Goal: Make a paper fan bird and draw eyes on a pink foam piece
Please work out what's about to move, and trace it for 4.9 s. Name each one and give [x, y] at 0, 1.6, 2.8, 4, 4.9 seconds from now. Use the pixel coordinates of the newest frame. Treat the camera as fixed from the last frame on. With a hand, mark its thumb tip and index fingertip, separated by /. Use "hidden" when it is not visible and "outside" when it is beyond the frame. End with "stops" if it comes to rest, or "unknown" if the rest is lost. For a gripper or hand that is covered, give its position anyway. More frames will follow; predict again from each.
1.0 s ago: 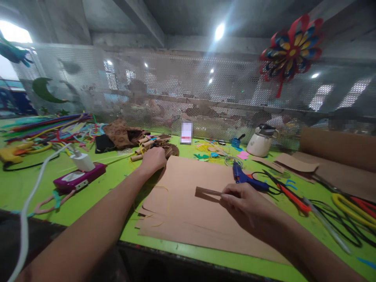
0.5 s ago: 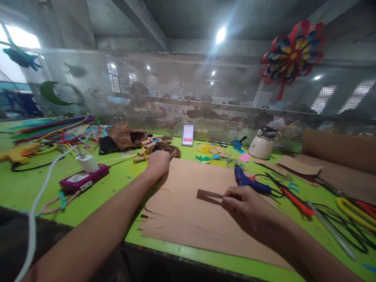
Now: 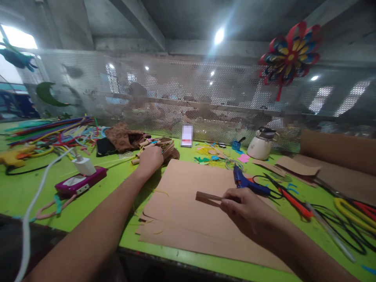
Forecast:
pleated brown paper: [210, 197] [211, 197] [211, 192] [216, 194] [217, 191]
narrow brown paper strip: [166, 147] [168, 161] hidden [169, 171] [169, 171]
left hand: [161, 156]/[162, 158] [168, 162]/[166, 159] unknown
right hand: [223, 204]/[226, 213] [222, 202]/[225, 211] [223, 198]/[225, 207] [222, 194]/[224, 204] [220, 197]/[213, 195]

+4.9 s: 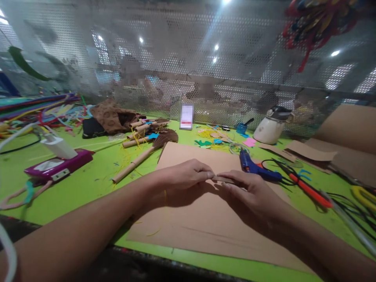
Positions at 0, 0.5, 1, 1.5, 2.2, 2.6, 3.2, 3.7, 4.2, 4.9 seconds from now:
pleated brown paper: [220, 179] [223, 178] [227, 175] [227, 171] [224, 162] [224, 174] [220, 171] [223, 168] [226, 167] [234, 160]
left hand: [214, 178]/[213, 187] [215, 177]/[213, 184] [225, 180]/[224, 183] [219, 176]/[216, 179] [216, 164]/[213, 165] [222, 174]/[215, 173] [215, 163]/[207, 161] [221, 165]/[211, 164] [222, 165]/[208, 165] [225, 162]/[221, 174]
right hand: [224, 185]/[215, 182] [224, 185]/[215, 175] [231, 180]/[226, 162] [229, 174]/[225, 180] [230, 174]/[226, 167] [226, 175]/[226, 175] [225, 180]/[231, 184] [218, 181]/[220, 174] [221, 178]/[217, 172] [237, 175]/[232, 178]

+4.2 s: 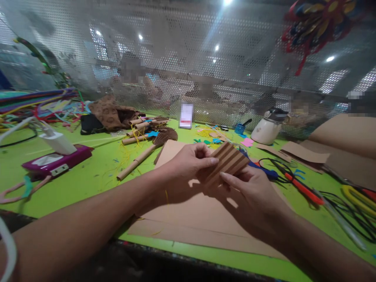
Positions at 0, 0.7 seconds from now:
pleated brown paper: [225, 164] [233, 158]
left hand: [221, 163]/[208, 162] [225, 160]/[220, 172]
right hand: [221, 175]/[217, 170] [236, 173]/[231, 175]

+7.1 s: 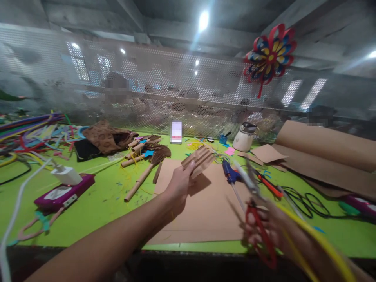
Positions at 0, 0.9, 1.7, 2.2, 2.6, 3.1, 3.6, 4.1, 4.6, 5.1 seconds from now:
pleated brown paper: [199, 161] [178, 147] [193, 151] [193, 153] [196, 157] [200, 159] [199, 160] [205, 164] [206, 165] [207, 166]
red and yellow scissors: hidden [216, 195] [207, 190] [208, 193] [209, 191] [211, 190] [211, 189] [215, 186] [214, 185] hidden
left hand: [196, 162]/[199, 159] [177, 148]/[180, 147] [188, 152]/[193, 152] [188, 153]/[193, 151] [193, 155]/[198, 152] [200, 159]/[205, 154] [201, 160]/[206, 153] [205, 163]/[211, 165] stops

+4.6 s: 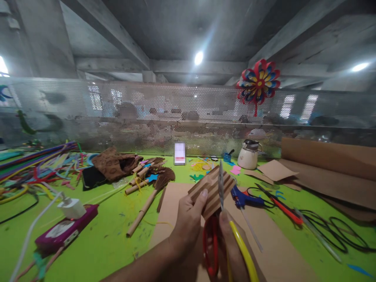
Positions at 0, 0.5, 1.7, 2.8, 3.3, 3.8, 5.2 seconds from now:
pleated brown paper: [212, 190] [213, 192] [213, 192] [211, 191] [210, 193] [211, 197] [209, 200]
left hand: [212, 190]/[217, 186] [213, 191]/[218, 189] [214, 193]/[220, 190] [213, 195]/[220, 196] [211, 197]/[219, 201] [211, 200]/[217, 200] [209, 201]/[217, 196]

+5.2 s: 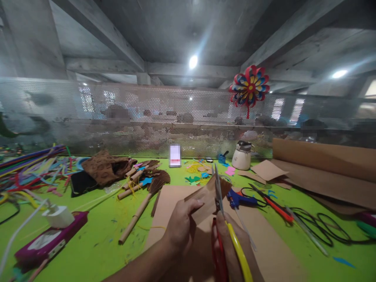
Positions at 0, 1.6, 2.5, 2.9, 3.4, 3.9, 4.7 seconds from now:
pleated brown paper: [204, 201] [208, 205] [214, 205] [215, 217] [217, 222] [223, 227] [222, 232]
red and yellow scissors: [222, 218] [304, 206] [290, 206] stops
left hand: [204, 202]/[211, 198] [214, 209]/[214, 203] [219, 213]/[219, 211] [219, 223]/[220, 231] [217, 217]/[218, 227] [221, 217]/[227, 221] [224, 216]/[225, 225]
right hand: [218, 212]/[209, 218] [283, 190]/[283, 193] [292, 251]/[285, 233] [221, 215]/[223, 220] [225, 222]/[217, 212] [224, 211]/[219, 200] [221, 217]/[214, 197]

